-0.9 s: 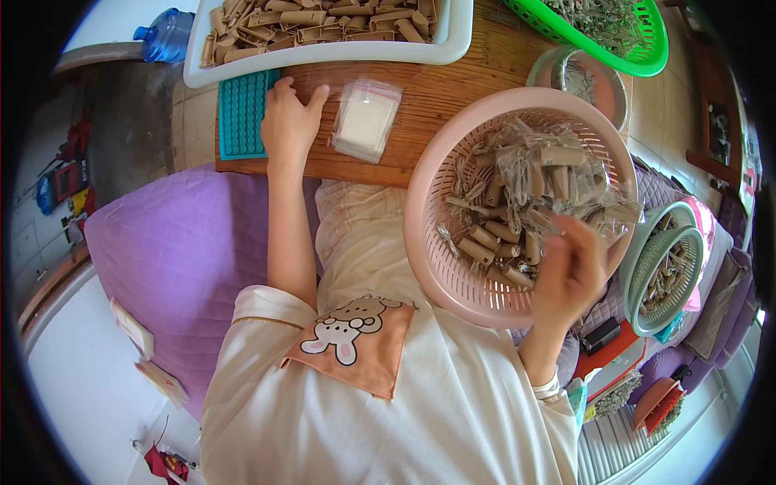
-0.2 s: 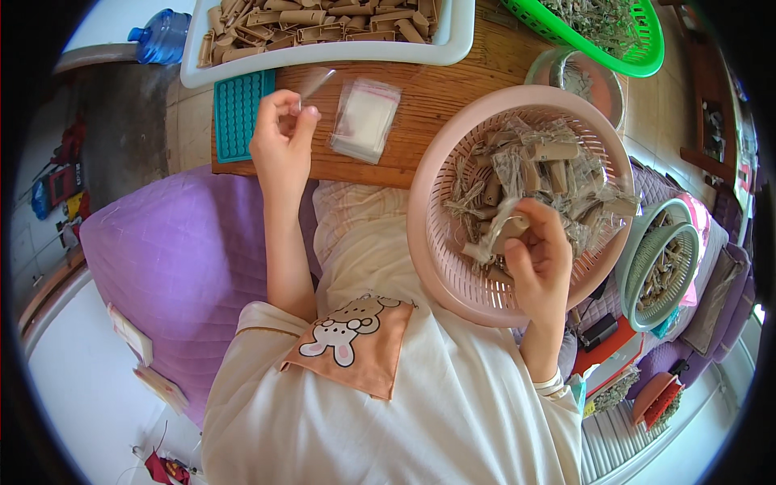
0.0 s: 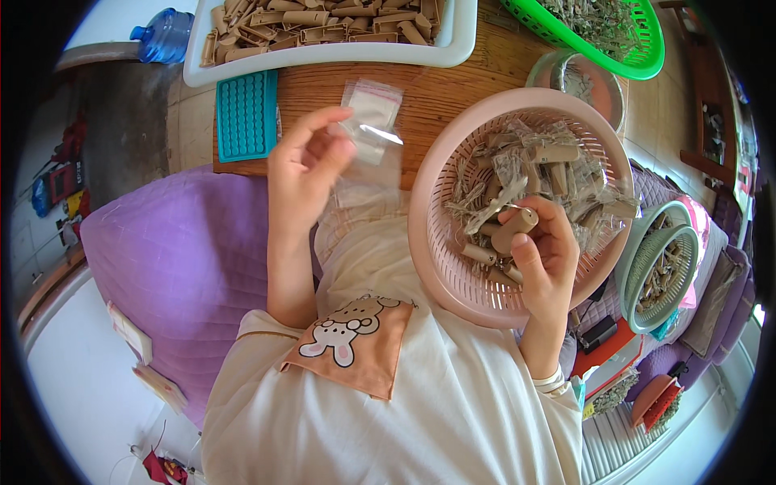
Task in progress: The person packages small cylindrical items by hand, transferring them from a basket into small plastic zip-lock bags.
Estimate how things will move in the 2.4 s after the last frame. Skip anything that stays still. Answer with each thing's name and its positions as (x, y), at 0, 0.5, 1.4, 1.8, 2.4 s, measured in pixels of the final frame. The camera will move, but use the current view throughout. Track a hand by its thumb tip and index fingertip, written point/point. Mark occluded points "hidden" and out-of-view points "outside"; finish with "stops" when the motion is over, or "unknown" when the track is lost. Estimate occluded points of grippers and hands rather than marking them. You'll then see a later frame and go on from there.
small clear plastic bag: (367, 155) (488, 244) (500, 203) (507, 221) (495, 246)
tan cylindrical item with cord: (513, 229) (507, 220) (578, 214) (544, 255) (533, 244)
left hand: (350, 145)/(341, 109) (468, 225)/(479, 202) (476, 209)/(480, 158) (482, 237)/(495, 182) (483, 246)/(501, 196)
right hand: (514, 237)/(518, 205) (502, 231)/(512, 202) (600, 228)/(605, 217) (574, 239)/(571, 234) (551, 222)/(546, 215)

